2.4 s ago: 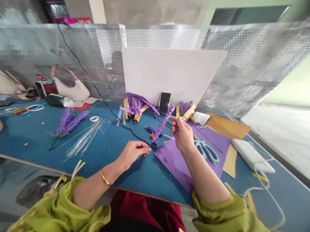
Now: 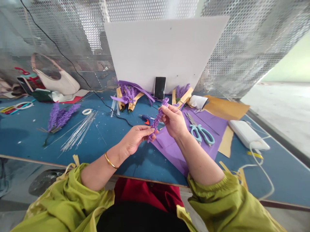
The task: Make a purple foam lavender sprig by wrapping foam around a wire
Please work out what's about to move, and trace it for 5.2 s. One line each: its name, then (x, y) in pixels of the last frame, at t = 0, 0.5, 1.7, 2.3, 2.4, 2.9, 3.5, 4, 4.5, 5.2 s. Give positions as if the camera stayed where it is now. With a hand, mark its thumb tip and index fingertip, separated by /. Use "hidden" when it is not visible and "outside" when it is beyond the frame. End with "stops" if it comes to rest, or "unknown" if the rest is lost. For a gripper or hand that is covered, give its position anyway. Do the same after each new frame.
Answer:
purple foam lavender sprig: (158, 119) (135, 97) hidden hidden hidden hidden hidden hidden hidden hidden
left hand: (157, 129)/(159, 132) (138, 101)/(139, 105) (119, 126)/(114, 144) (81, 179)/(77, 193) (82, 174)/(85, 182) (114, 149)/(122, 142) (140, 125)/(142, 124) (143, 129)/(145, 130) (144, 129)/(146, 131) (143, 130)/(143, 133)
right hand: (161, 106)/(161, 111) (160, 105)/(156, 112) (156, 111)/(157, 118) (157, 115)/(159, 120) (157, 121)/(158, 123) (167, 121)/(169, 125) (142, 93)/(143, 90) (137, 98)/(138, 96) (139, 102)/(139, 100) (149, 93)/(150, 94)

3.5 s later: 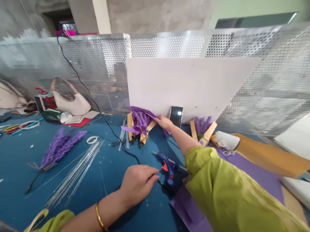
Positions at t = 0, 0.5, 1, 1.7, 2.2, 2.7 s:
left hand: (157, 176)/(160, 174) (163, 185)/(165, 185) (164, 187)/(165, 187) (162, 187)/(162, 190) (162, 189)/(159, 192) (160, 179)/(158, 185)
right hand: (155, 121)/(157, 117) (150, 127)/(150, 124) (152, 132)/(152, 129) (164, 123)/(165, 123) (172, 113)/(171, 119) unknown

